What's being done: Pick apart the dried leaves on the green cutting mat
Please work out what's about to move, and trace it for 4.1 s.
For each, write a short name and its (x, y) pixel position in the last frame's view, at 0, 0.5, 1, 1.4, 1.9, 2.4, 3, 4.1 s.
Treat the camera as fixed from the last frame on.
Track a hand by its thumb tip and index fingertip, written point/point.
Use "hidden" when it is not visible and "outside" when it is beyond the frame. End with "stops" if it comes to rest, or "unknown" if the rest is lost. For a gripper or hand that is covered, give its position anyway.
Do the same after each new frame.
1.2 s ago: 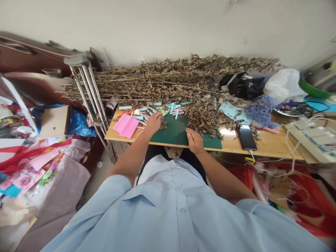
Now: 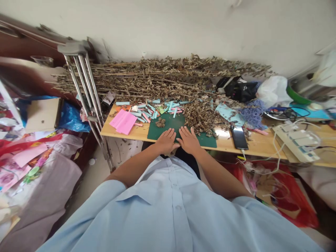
left hand: (179, 145)/(177, 133) (178, 145)/(178, 134) (174, 134)/(177, 129) (176, 126)/(177, 123) (177, 128)/(179, 126) stops
right hand: (179, 138)/(179, 129) (182, 140)/(179, 133) (180, 130)/(178, 124) (182, 126)/(180, 127) (180, 126)/(179, 127) stops

